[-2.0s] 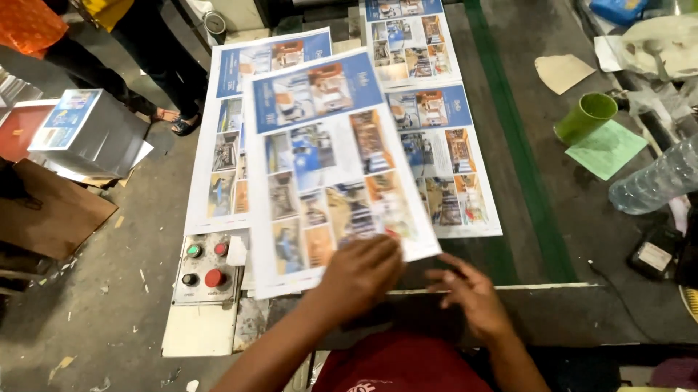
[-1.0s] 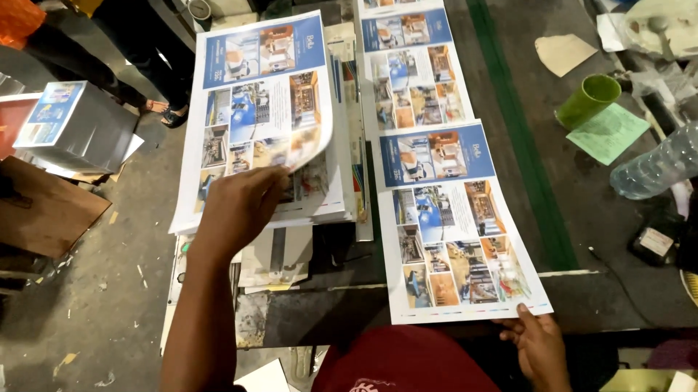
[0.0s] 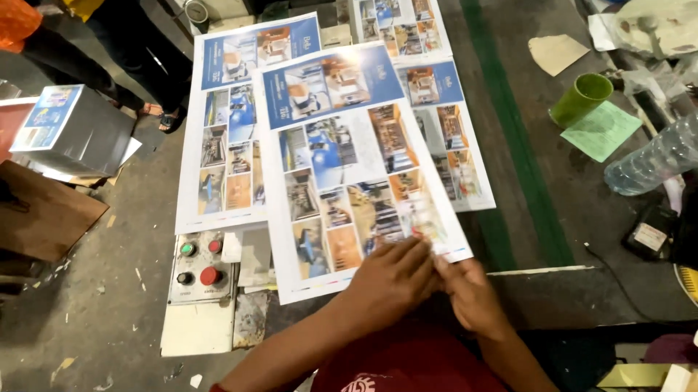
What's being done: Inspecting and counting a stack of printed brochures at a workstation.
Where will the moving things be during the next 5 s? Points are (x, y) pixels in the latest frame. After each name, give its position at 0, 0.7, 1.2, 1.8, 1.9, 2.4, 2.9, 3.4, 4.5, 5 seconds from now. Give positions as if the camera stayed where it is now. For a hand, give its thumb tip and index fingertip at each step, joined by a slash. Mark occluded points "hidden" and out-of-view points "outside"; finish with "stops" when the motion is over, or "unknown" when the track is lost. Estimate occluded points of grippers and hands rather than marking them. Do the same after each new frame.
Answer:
printed brochure sheet: (349, 166) (454, 209) (436, 198) (437, 137) (437, 137) (437, 137) (437, 137) (437, 137) hidden hidden
printed brochure sheet: (234, 122) (263, 112) (275, 131) (333, 164) (339, 169) (432, 200) (446, 207) (407, 67) stops
printed brochure sheet: hidden hidden (217, 128) (217, 128) (217, 128) (217, 128) (267, 118) (277, 141) (449, 212) (436, 195)
printed brochure sheet: hidden hidden hidden hidden hidden hidden hidden (193, 127) (262, 114) (276, 131)
left hand: (435, 284)/(430, 259) (299, 209)/(296, 187) (310, 214)/(310, 203) (413, 269)/(410, 252) (424, 280)/(422, 253) (307, 220)/(304, 186) (296, 198)/(295, 193) (324, 223)/(323, 214) (299, 209)/(298, 186) (312, 215)/(310, 209)
right hand: (443, 266)/(431, 258) (530, 296)/(524, 287) (502, 281)/(497, 274) (432, 270)/(422, 250) (434, 256)/(421, 248) (523, 287)/(515, 279) (517, 303)/(511, 295) (489, 259)/(488, 249) (525, 297)/(520, 289) (498, 278)/(493, 271)

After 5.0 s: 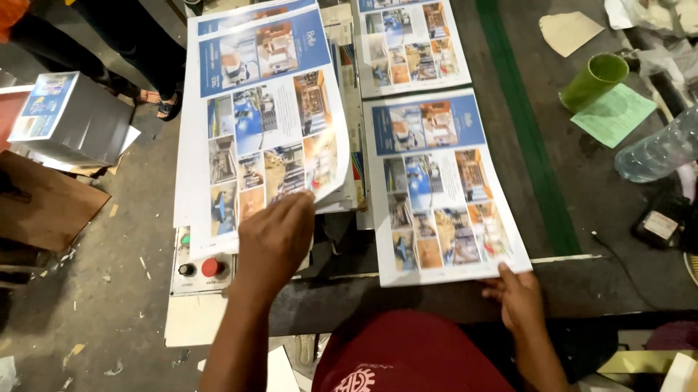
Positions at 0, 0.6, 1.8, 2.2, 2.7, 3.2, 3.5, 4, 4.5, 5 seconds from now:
printed brochure sheet: (440, 185) (396, 24) (396, 24) (396, 24) (396, 24) hidden hidden hidden hidden hidden
printed brochure sheet: (270, 120) (339, 163) (437, 194) (412, 54) (412, 54) (412, 54) (412, 54) (412, 54) (412, 54) hidden
printed brochure sheet: (191, 120) (191, 120) (237, 113) (257, 161) (361, 162) (453, 195) (447, 202) (433, 161) (413, 60) (413, 60)
printed brochure sheet: hidden hidden hidden (239, 109) (239, 109) (239, 109) (250, 102) (277, 140) (347, 162) (444, 197)
left hand: (310, 206)/(309, 200) (409, 263)/(408, 247) (281, 175)/(279, 171) (323, 223)/(321, 212) (393, 265)/(394, 246) (302, 202)/(293, 175) (277, 169)/(276, 166) (323, 219)/(321, 209) (414, 275)/(406, 254) (312, 208)/(304, 175)
right hand: (501, 267)/(495, 259) (438, 261)/(430, 244) (506, 274)/(500, 267) (497, 234)/(494, 224) (454, 244)/(444, 231) (522, 280)/(516, 271) (511, 288)/(504, 279) (490, 240)/(483, 234) (440, 246)/(427, 243) (524, 282)/(517, 272)

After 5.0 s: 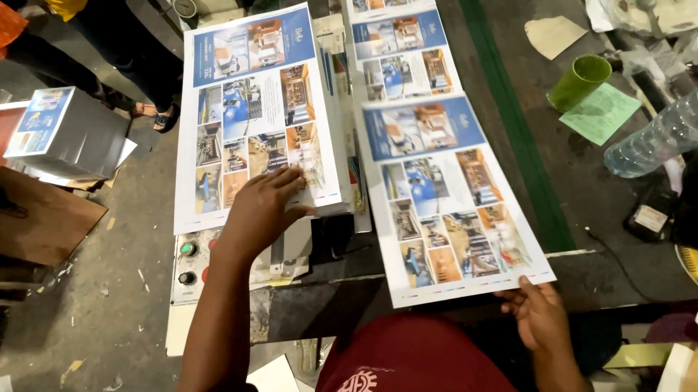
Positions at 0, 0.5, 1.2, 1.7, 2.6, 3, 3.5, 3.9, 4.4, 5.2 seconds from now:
printed brochure sheet: (442, 196) (441, 200) (409, 54) (409, 54) (409, 54) (409, 54) (409, 54) hidden hidden hidden
printed brochure sheet: (256, 111) (260, 120) (343, 168) (429, 187) (436, 178) (421, 70) stops
printed brochure sheet: hidden hidden (240, 119) (240, 119) (284, 135) (343, 166) (406, 196) (451, 205) (431, 184) (400, 63)
printed brochure sheet: hidden hidden hidden hidden (223, 123) (223, 123) (223, 123) (266, 114) (274, 141) (364, 185)
left hand: (311, 211)/(303, 178) (290, 195)/(290, 195) (428, 279)/(425, 260) (311, 211)/(303, 177) (321, 218)/(322, 207) (408, 275)/(408, 255) (317, 216)/(309, 187) (292, 198)/(290, 181) (311, 207)/(311, 203) (361, 243)/(364, 230)
right hand: (524, 279)/(517, 269) (506, 283)/(498, 277) (437, 270)/(418, 262) (514, 270)/(504, 264) (495, 251)/(487, 246) (439, 272)/(429, 252) (506, 269)/(496, 263) (523, 292)/(516, 285) (497, 257)/(492, 248) (477, 256)/(465, 245)

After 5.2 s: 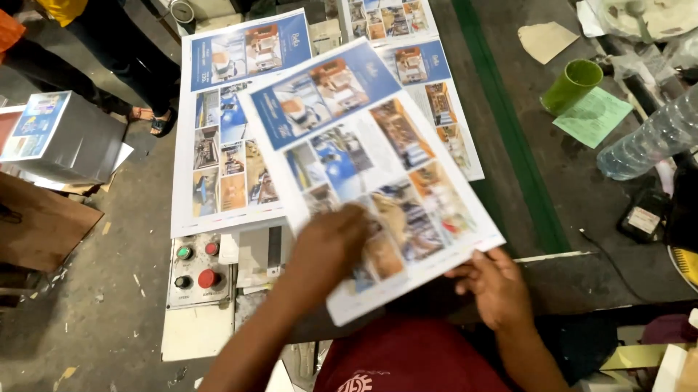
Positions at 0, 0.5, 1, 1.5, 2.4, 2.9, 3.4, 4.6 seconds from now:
printed brochure sheet: (365, 174) (447, 204) (431, 193) (393, 63) (393, 63) (393, 63) (393, 63) hidden
printed brochure sheet: (231, 118) (231, 118) (265, 130) (305, 157) (443, 206) (427, 190) (385, 18) (385, 18)
printed brochure sheet: hidden hidden (200, 126) (200, 126) (254, 116) (270, 143) (305, 167) (431, 207)
printed brochure sheet: hidden hidden hidden hidden hidden (196, 131) (196, 131) (259, 132)
left hand: (360, 241)/(362, 229) (303, 208)/(297, 180) (304, 205)/(302, 199) (379, 252)/(375, 241) (305, 209)/(301, 186) (320, 228)/(319, 216) (390, 260)/(386, 251) (285, 198)/(286, 198)
right hand: (475, 254)/(463, 244) (530, 292)/(522, 282) (504, 283)/(497, 276) (460, 263)/(454, 247) (526, 290)/(518, 282) (498, 272)/(492, 265) (450, 263)/(443, 248) (510, 290)/(502, 284)

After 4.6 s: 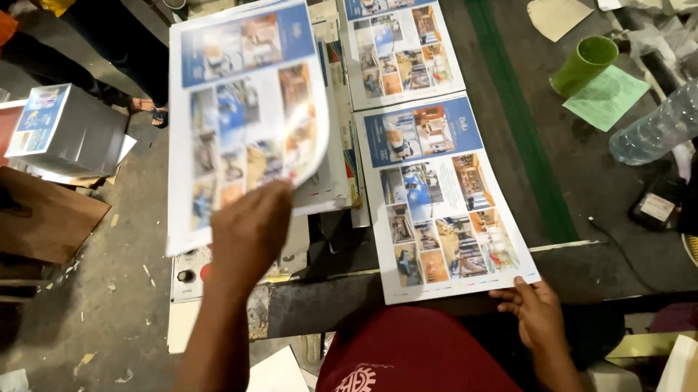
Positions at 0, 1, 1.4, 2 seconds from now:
printed brochure sheet: (436, 196) (409, 51) stops
printed brochure sheet: (251, 122) (360, 160) (443, 191) (436, 187)
printed brochure sheet: hidden (234, 113) (234, 113) (250, 106)
left hand: (285, 190)/(286, 189) (383, 255)/(388, 231) (304, 209)/(290, 169) (275, 177)/(274, 169)
right hand: (518, 278)/(510, 272) (471, 244)/(456, 237) (536, 269)/(528, 261) (511, 271)/(504, 264)

